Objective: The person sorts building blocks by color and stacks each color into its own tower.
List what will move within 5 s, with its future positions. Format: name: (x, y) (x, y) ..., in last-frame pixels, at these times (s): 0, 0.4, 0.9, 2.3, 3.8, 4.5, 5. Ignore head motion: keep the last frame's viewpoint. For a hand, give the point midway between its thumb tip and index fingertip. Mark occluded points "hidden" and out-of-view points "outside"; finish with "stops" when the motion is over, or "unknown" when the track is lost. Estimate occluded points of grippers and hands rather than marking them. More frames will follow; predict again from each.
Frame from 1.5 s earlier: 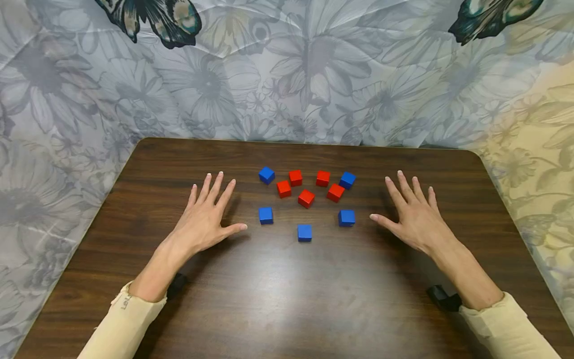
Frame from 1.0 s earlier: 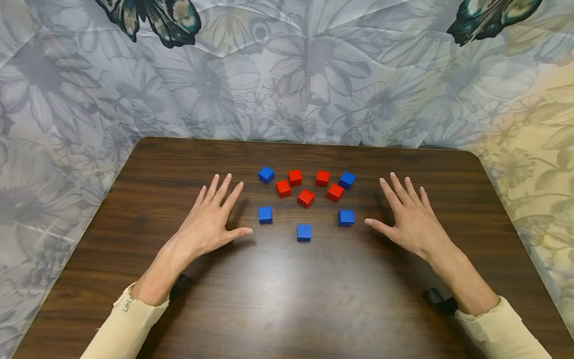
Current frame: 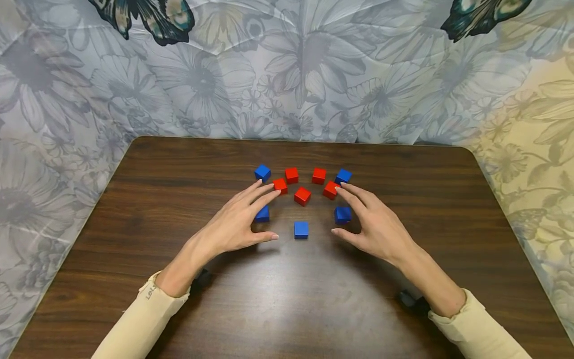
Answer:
blue cube block: (301, 230) (301, 230) (301, 230) (301, 229) (292, 218) (272, 219) (263, 223)
left hand: (286, 215) (294, 218) (303, 225) (304, 231) (295, 218) (274, 220) (265, 225)
right hand: (343, 211) (334, 216) (322, 225) (315, 231) (305, 220) (284, 222) (275, 227)

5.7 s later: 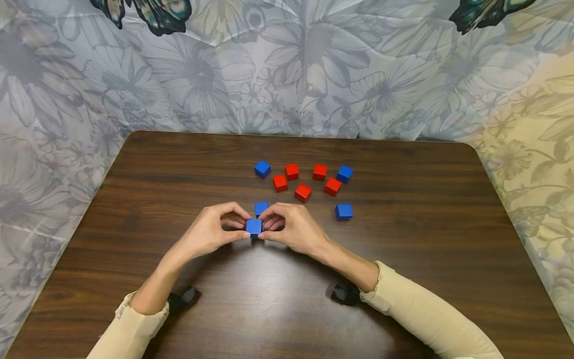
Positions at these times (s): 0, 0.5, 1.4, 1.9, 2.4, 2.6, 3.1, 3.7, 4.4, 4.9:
blue cube block: (254, 227) (250, 230) (246, 234) (243, 234) (244, 233) (243, 234) (244, 234) (243, 233) (243, 234) hidden
left hand: (257, 229) (253, 230) (249, 236) stops
right hand: (267, 231) (263, 233) (258, 236) (264, 226) (273, 207) (274, 205) (274, 206) (272, 209) (271, 211) (270, 214)

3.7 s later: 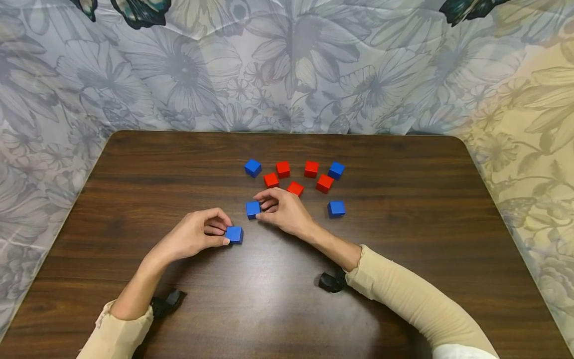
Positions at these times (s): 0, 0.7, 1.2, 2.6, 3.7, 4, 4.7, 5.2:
blue cube block: (253, 209) (253, 210) (252, 212) (249, 233) stops
right hand: (263, 209) (262, 211) (261, 214) (260, 236) (259, 236) (258, 237) (258, 236) (267, 221)

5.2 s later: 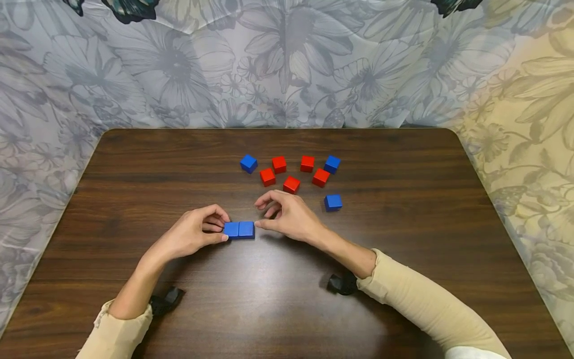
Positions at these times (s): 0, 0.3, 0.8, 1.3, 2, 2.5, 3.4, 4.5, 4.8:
blue cube block: (334, 202) (334, 202) (334, 202) (334, 202) (334, 202) (334, 202) (334, 201) (324, 197) (317, 196)
right hand: (264, 216) (269, 213) (290, 204) (311, 193) (338, 188) (347, 193) (342, 202) (333, 198) (325, 197)

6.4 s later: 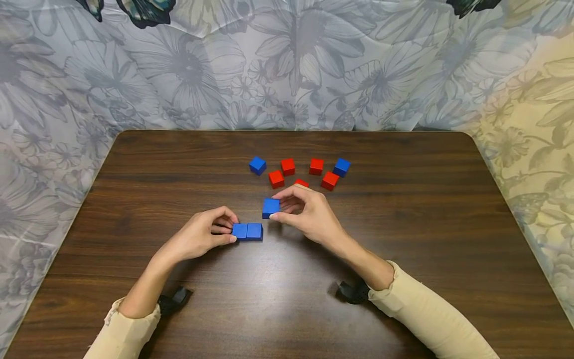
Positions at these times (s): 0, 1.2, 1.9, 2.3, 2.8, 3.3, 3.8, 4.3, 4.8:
blue cube block: (271, 208) (245, 219) (239, 223) (238, 225) stops
right hand: (280, 209) (254, 221) (248, 226) (246, 228) (246, 229) (246, 230) (254, 216) (260, 204) (265, 189)

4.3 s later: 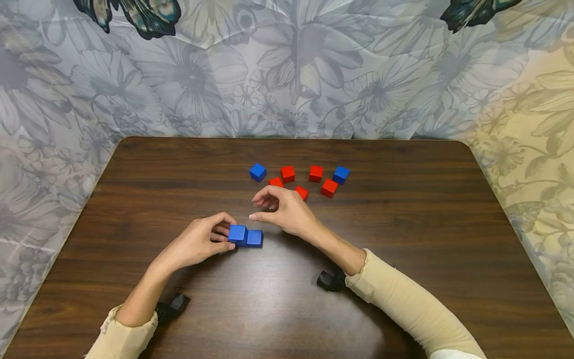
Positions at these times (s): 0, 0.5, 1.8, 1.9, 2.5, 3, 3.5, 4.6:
right hand: (260, 210) (265, 195) (266, 167) (265, 167) (264, 169) (263, 172) (263, 170) (264, 167)

